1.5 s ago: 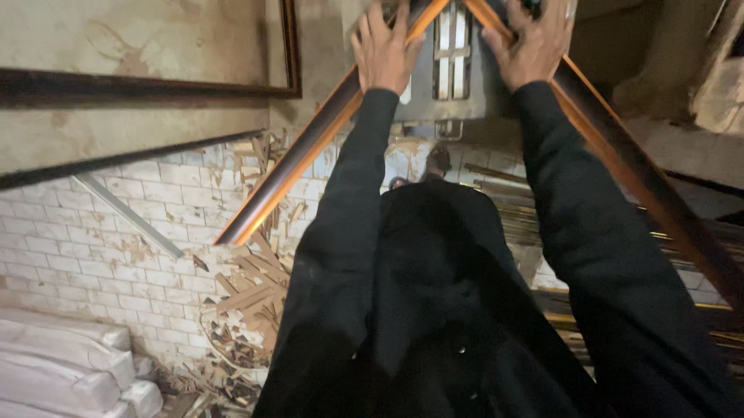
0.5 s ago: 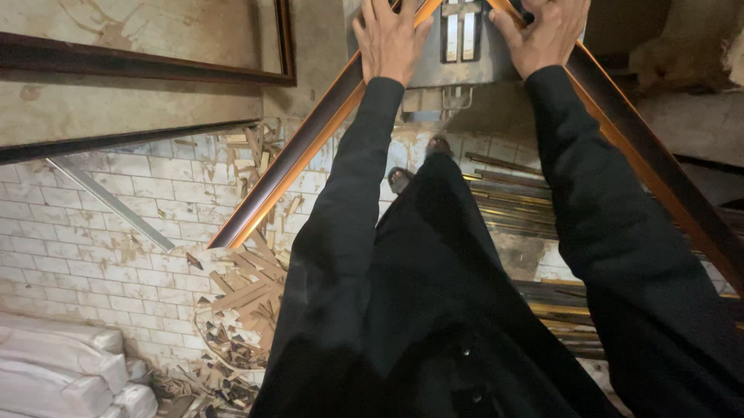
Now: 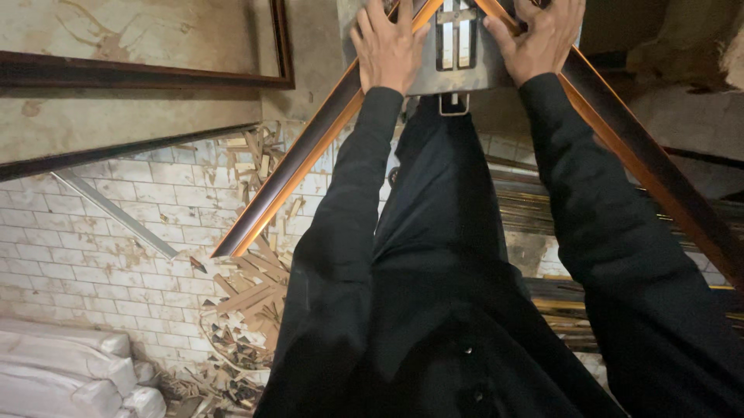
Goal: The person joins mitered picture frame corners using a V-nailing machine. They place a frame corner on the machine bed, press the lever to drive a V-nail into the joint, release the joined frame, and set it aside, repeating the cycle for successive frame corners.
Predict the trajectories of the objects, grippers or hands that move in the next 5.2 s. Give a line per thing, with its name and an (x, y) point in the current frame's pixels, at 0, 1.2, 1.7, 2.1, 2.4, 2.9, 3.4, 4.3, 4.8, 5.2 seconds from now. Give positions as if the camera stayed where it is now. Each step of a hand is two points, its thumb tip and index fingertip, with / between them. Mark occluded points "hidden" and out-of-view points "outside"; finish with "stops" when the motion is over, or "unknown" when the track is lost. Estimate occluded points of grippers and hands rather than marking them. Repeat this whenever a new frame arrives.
short brown and orange frame molding: (329, 118) (322, 130) (334, 123) (321, 101) (321, 106) (324, 109) (329, 114) (331, 116) (323, 84) (323, 98)
long brown and orange frame molding: (634, 142) (617, 156) (633, 150) (634, 135) (635, 126) (628, 114) (639, 135) (628, 127) (613, 87) (612, 148)
left hand: (424, 22)/outside (407, 41)/outside (418, 32)/outside outside (418, 4)/outside (359, 76)/(322, 49) (364, 81)/(329, 60) (363, 79)/(327, 58) (313, 143)/(272, 95) (286, 199)/(261, 156)
right hand: (490, 24)/outside (471, 38)/outside (479, 29)/outside unknown

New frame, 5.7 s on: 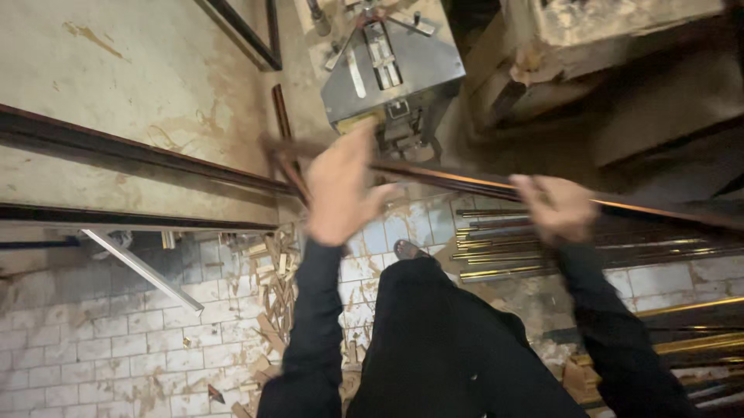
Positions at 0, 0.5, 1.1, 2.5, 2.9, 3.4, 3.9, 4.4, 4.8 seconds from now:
short brown and orange frame molding: (293, 174) (369, 291) (348, 254) (293, 141) (300, 141) stops
long brown and orange frame molding: (511, 190) (334, 196) (220, 256) (174, 174) stops
left hand: (387, 201)/(365, 141) (366, 181)/(331, 151) (228, 242)/(194, 247) (188, 152)/(181, 169) (206, 173)/(201, 195) (319, 199)/(306, 190) (388, 157)/(380, 146) (416, 154)/(409, 139) (415, 156)/(409, 141)
right hand: (525, 192)/(522, 179) (335, 272)/(310, 266) (472, 234)/(462, 213) (490, 218)/(496, 195) (487, 213)/(493, 189) (547, 115)/(575, 89) (532, 16)/outside (533, 14)/outside (540, 16)/(543, 11)

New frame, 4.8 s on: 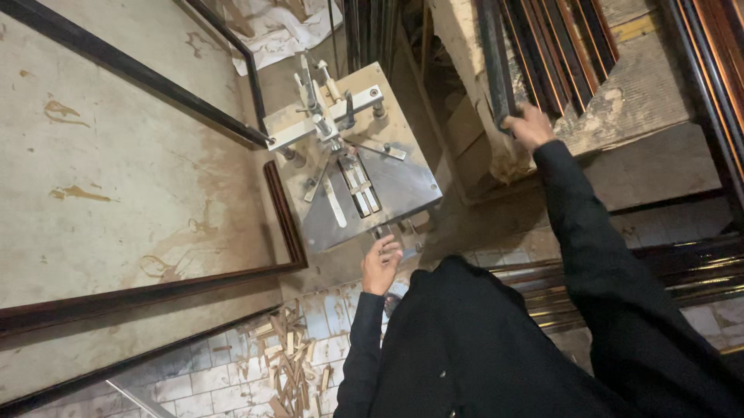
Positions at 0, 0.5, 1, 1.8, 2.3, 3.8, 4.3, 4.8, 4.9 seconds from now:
short brown and orange frame molding: (493, 41) (474, 63) (473, 87) (326, 190) (273, 243) (266, 314) (290, 311) (281, 280) (280, 277)
long brown and orange frame molding: hidden hidden hidden outside outside (591, 224) (541, 201) (539, 252) (540, 241)
left hand: (399, 253)/(391, 237) (406, 248)/(400, 230) (426, 213)/(423, 192) (363, 206)/(324, 177) (322, 244)/(278, 232) (297, 338)/(273, 326) (314, 317)/(292, 294) (312, 278)/(290, 260) (313, 269)/(292, 251)
right hand: (500, 119)/(503, 111) (483, 158)/(477, 149) (473, 213)/(470, 193) (737, 101)/outside (725, 106)/outside (541, 260)/(586, 236) (515, 229)/(553, 200) (509, 250)/(504, 217) (506, 243)/(498, 210)

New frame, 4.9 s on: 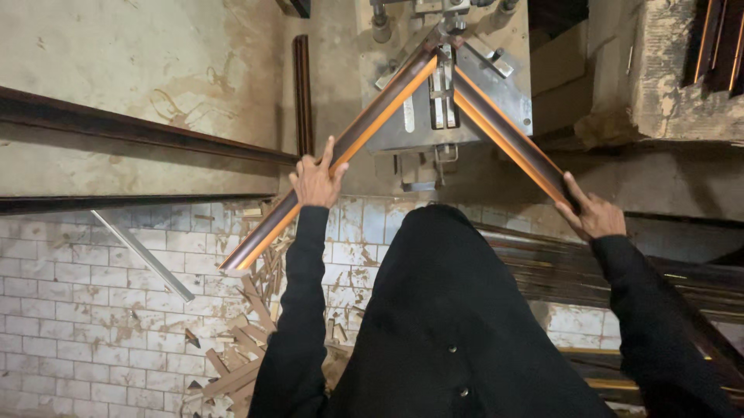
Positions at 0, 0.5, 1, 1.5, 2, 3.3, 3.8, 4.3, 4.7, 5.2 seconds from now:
short brown and orange frame molding: (332, 160) (342, 153) (345, 153) (344, 153) (347, 151) (344, 161) (344, 176) (346, 177) (346, 177) (351, 172)
long brown and orange frame molding: (593, 215) (590, 161) (592, 163) (593, 167) (599, 170) (593, 169) (594, 176) (595, 182) (596, 188) (590, 191)
left hand: (349, 166)/(331, 139) (358, 159)/(341, 132) (358, 161)/(342, 133) (362, 157)/(345, 128) (416, 93)/(401, 58) (420, 92)/(403, 68) (423, 103)/(408, 84) (423, 105)/(407, 88) (422, 109)/(405, 87) (422, 113)/(405, 88)
right hand: (555, 205)/(566, 169) (551, 158)/(560, 118) (529, 138)/(529, 108) (470, 86)/(478, 57) (464, 85)/(479, 52) (464, 82)/(478, 55) unknown

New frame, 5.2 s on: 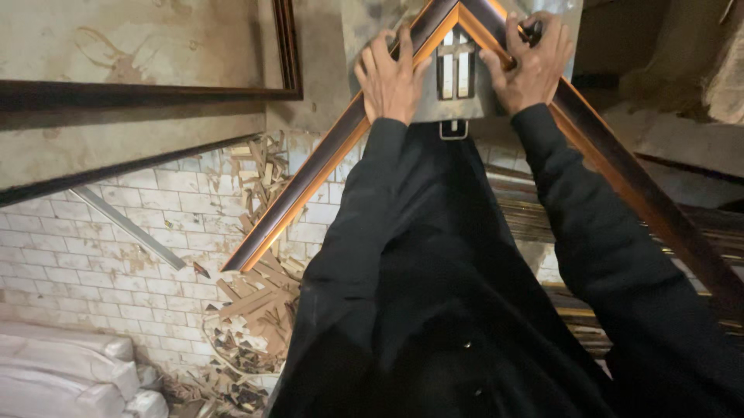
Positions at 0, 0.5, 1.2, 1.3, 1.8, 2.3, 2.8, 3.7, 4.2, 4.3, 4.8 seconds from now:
short brown and orange frame molding: (337, 139) (334, 142) (337, 140) (335, 143) (332, 130) (331, 119) (334, 119) (336, 123) (336, 122) (336, 119) (333, 113)
long brown and orange frame molding: (622, 176) (629, 177) (629, 178) (630, 179) (633, 169) (638, 158) (644, 162) (645, 166) (638, 157) (636, 158) (637, 134)
left hand: (426, 59)/(404, 25) (424, 62)/(404, 27) (425, 63)/(404, 28) (426, 63)/(404, 27) (428, 39)/outside (428, 39)/outside (370, 101)/(336, 76) (372, 105)/(338, 82) (373, 108)/(337, 87) (373, 106)/(337, 84) (319, 167)/(285, 121)
right hand: (488, 54)/(512, 16) (484, 54)/(508, 16) (482, 56)/(508, 19) (483, 56)/(508, 16) (485, 33)/outside (484, 14)/outside (488, 18)/outside (486, 27)/outside (483, 30)/outside (480, 29)/outside (646, 176)/(701, 146)

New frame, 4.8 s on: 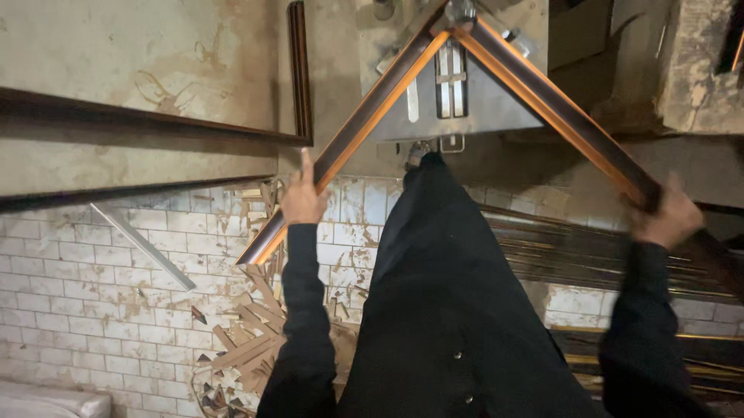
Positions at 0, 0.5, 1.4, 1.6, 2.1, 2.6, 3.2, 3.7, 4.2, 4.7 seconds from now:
short brown and orange frame molding: (305, 72) (305, 72) (375, 281) (375, 342) (351, 247) (305, 93) (295, 74) (295, 75) (311, 76) (311, 76)
long brown and orange frame molding: (157, 120) (157, 120) (316, 143) (240, 192) (212, 206) (165, 104) (164, 110) (160, 113) stops
short brown and orange frame molding: (345, 142) (342, 188) hidden hidden hidden hidden hidden hidden hidden hidden
long brown and orange frame molding: (610, 157) (600, 216) hidden hidden hidden hidden hidden hidden hidden hidden
left hand: (330, 189)/(303, 146) (316, 248)/(288, 205) (366, 184)/(311, 156) (265, 253)/(232, 239) (230, 250)/(192, 249) (176, 105)/(152, 115) (174, 100)/(167, 120) (174, 106)/(168, 126) (192, 137)/(183, 150) (350, 183)/(346, 173)
right hand: (624, 193)/(666, 162) (674, 279)/(687, 269) (332, 270)/(316, 265) (316, 330)/(293, 330) (515, 255)/(516, 238) (528, 255)/(544, 239) (516, 258)/(536, 239) (516, 254)/(536, 237) (506, 253)/(526, 232) (659, 151)/(712, 139)

